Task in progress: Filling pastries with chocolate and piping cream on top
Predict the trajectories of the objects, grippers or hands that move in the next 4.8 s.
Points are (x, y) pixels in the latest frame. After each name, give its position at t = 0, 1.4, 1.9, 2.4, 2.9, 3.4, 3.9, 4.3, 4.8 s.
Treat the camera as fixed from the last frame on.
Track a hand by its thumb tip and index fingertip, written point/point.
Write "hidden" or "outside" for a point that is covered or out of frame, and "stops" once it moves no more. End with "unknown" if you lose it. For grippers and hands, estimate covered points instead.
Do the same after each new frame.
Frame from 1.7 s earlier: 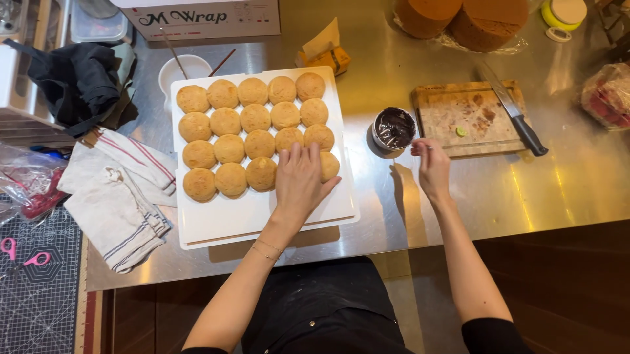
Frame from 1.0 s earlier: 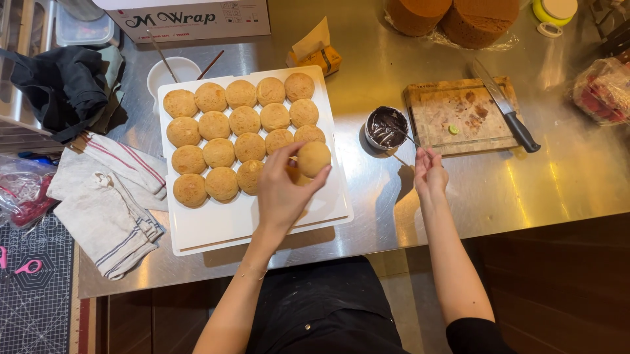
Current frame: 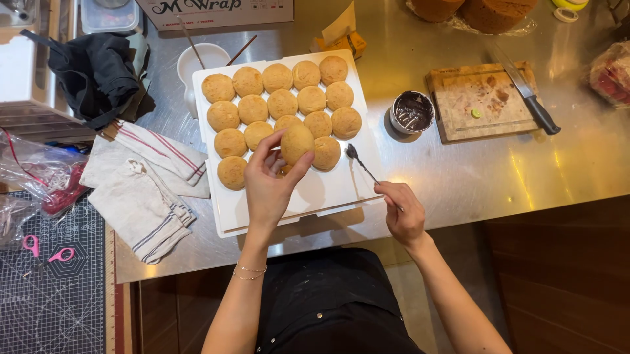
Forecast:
round golden pastry: (297, 144) (350, 153) stops
round golden pastry: (345, 122) (345, 122) (349, 124) (355, 113) (300, 108) (305, 102) (310, 103) (318, 100) (342, 120)
long metal spoon: (366, 170) (363, 122) (438, 107) (434, 125) (426, 119) (365, 140) (366, 140) (384, 124) (382, 100)
left hand: (314, 157)/(288, 130) (354, 165)/(341, 144) (354, 137)/(336, 111) (372, 125)/(337, 97) (307, 105)/(293, 97) (323, 109)/(296, 90) (328, 110)/(300, 91) (339, 107)/(307, 84) (357, 129)/(329, 105)
right hand: (387, 199)/(376, 188) (401, 135)/(389, 132) (481, 119)/(462, 114) (456, 120)/(439, 123) (462, 143)/(449, 137) (388, 152)/(377, 152) (389, 156)/(377, 153) (434, 127)/(415, 129) (414, 119)/(404, 118)

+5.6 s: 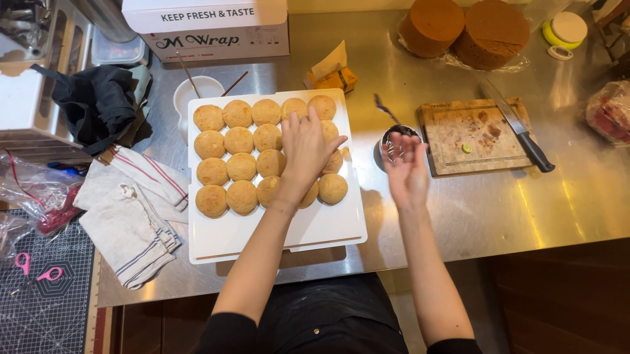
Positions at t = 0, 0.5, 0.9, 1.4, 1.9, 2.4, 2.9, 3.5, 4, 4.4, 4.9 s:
round golden pastry: (329, 132) (333, 126) (302, 103) (281, 109) (277, 104) (292, 104) (311, 108) (323, 132) stops
long metal spoon: (392, 116) (415, 159) (421, 160) (431, 142) (342, 146) (352, 141) (366, 130) (411, 157) (426, 162) stops
white tray of pastries: (274, 174) (274, 174) (274, 174) (274, 174) (274, 174) (274, 174) (274, 174) (274, 174) (283, 177) (285, 182) (254, 147)
left hand: (347, 139)/(317, 121) (339, 135)/(319, 109) (303, 96)/(294, 95) (268, 99)/(276, 95) (276, 99)/(277, 95) (300, 105)/(286, 92) (327, 115)/(291, 98) (334, 142)/(308, 116) (189, 156)/(186, 146) (190, 164)/(193, 153) (470, 353)/(501, 324)
right hand: (426, 143)/(415, 138) (424, 159)/(416, 162) (454, 168)/(437, 163) (454, 167)/(448, 161) (357, 160)/(349, 156) (376, 151)/(362, 151) (400, 143)/(389, 142) (433, 158)/(426, 160) (325, 136)/(344, 116) (338, 143)/(347, 129) (517, 332)/(480, 264)

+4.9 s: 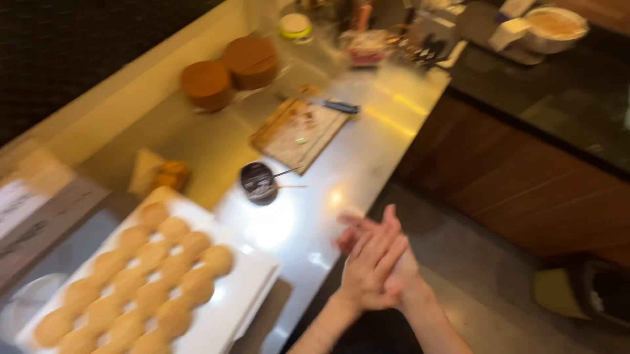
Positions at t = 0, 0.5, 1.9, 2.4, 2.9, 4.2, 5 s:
stainless steel fridge door: hidden hidden (442, 158) (442, 158) hidden (413, 133) (413, 133)
stainless steel fridge door: hidden hidden (255, 273) (255, 273) (255, 273) (255, 273) (281, 312)
white plastic jug of cream: hidden hidden (315, 185) (380, 194) (367, 98) hidden hidden
green spatula: hidden hidden (319, 188) (379, 197) hidden hidden hidden
yellow-green plastic bag: hidden hidden (348, 180) (348, 180) (348, 180) (298, 157) (354, 173)
wrapped orange-yellow food packet: hidden hidden (365, 171) (365, 171) (365, 171) (349, 145) (369, 161)
left hand: (405, 273)/(402, 235) (383, 211)/(367, 217) (310, 193)/(301, 192) (369, 205)/(363, 208) (349, 92)/(334, 96) (299, 153)/(292, 154) (356, 265)/(360, 269)
right hand: (403, 234)/(357, 211) (515, 170)/(478, 174) unknown

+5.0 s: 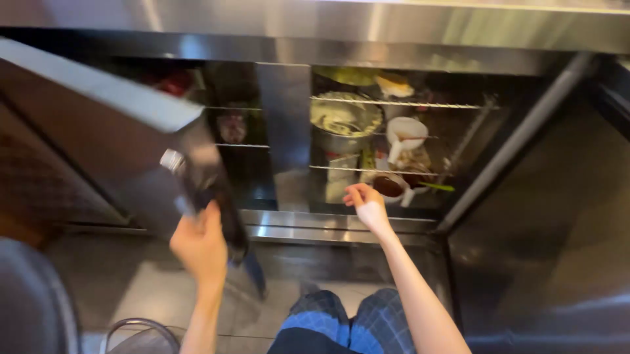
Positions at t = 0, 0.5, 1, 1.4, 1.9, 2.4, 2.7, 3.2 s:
stainless steel fridge door: (118, 162) (101, 199) (154, 157) (197, 143) stops
yellow-green plastic bag: (346, 76) (346, 76) (346, 76) (346, 76) (325, 72) (301, 164) (321, 159) (394, 94)
wrapped orange-yellow food packet: (394, 86) (394, 86) (394, 86) (394, 86) (406, 83) (455, 94) (461, 87) (461, 87)
left hand: (214, 204)/(211, 218) (147, 269)/(143, 293) (250, 174)/(242, 179) (347, 135)/(342, 116) (342, 70)/(323, 60) (288, 183)/(281, 180) (322, 187)/(311, 187) (381, 99)/(379, 96)
right hand: (352, 189)/(346, 191) (299, 176)/(300, 179) (359, 169)/(359, 169) (385, 111)/(399, 99) (392, 91)/(400, 85) (464, 97)/(466, 88) (363, 78)/(366, 89) (386, 88)/(399, 69)

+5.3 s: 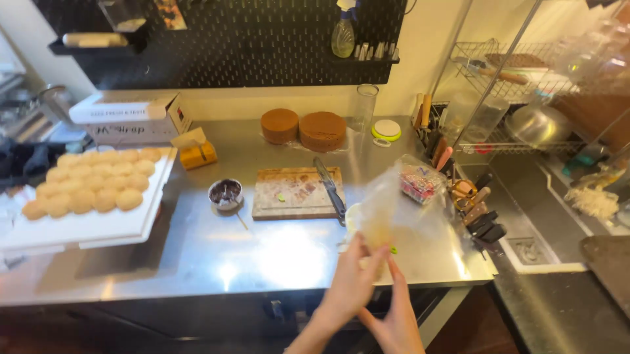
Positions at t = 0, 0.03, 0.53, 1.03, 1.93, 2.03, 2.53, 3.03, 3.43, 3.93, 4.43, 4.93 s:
white plastic jug of cream: (356, 220) (356, 220) (356, 220) (356, 220) (356, 220) (356, 220) (356, 220) (356, 220) (356, 220) (356, 220) (356, 220) (388, 230)
green spatula: hidden hidden (391, 237) (391, 237) (391, 237) (391, 237) (391, 237) (391, 237) (391, 237) (391, 237) (391, 237) (407, 242)
clear plastic piping bag: (377, 216) (385, 214) (443, 200) (510, 184) (279, 158) (290, 159) (290, 176) (280, 176) (276, 186) (298, 238) (303, 253) (292, 230)
tall clear cylindrical container: (364, 113) (364, 113) (368, 104) (352, 130) (292, 232) stops
left hand: (387, 246)/(382, 240) (392, 243)/(384, 235) (379, 114)/(381, 100) (348, 158)/(353, 157) (300, 184)/(295, 170) (310, 187)/(301, 170) (284, 191)/(277, 192) (265, 176)/(278, 173) (255, 193)/(262, 195) (278, 221)/(288, 225) (269, 246)/(281, 252) (390, 256)/(376, 254)
right hand: (363, 299)/(393, 260) (359, 285)/(387, 249) unknown

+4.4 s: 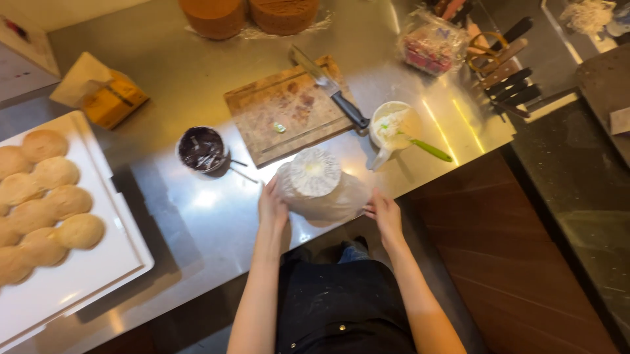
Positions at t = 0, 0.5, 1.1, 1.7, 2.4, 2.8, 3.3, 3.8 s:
white plastic jug of cream: (395, 127) (399, 125) (447, 128) (434, 127) (398, 118) (274, 149) (186, 209) (218, 186)
green spatula: (425, 147) (417, 131) (462, 111) (479, 94) (475, 128) (399, 142) (342, 162) (357, 165)
left hand: (265, 180)/(277, 177) (407, 154)/(389, 154) (445, 160)/(427, 164) (434, 170)/(425, 176) (391, 204)/(401, 202) (309, 204)/(310, 224) (231, 238)/(222, 277) (255, 224)/(238, 259)
right hand: (373, 190)/(375, 192) (425, 136)/(430, 131) (489, 87)/(487, 83) (499, 106)/(488, 91) (502, 119)/(482, 124) (416, 130)/(409, 157) (353, 170)/(355, 162) (376, 178)/(379, 172)

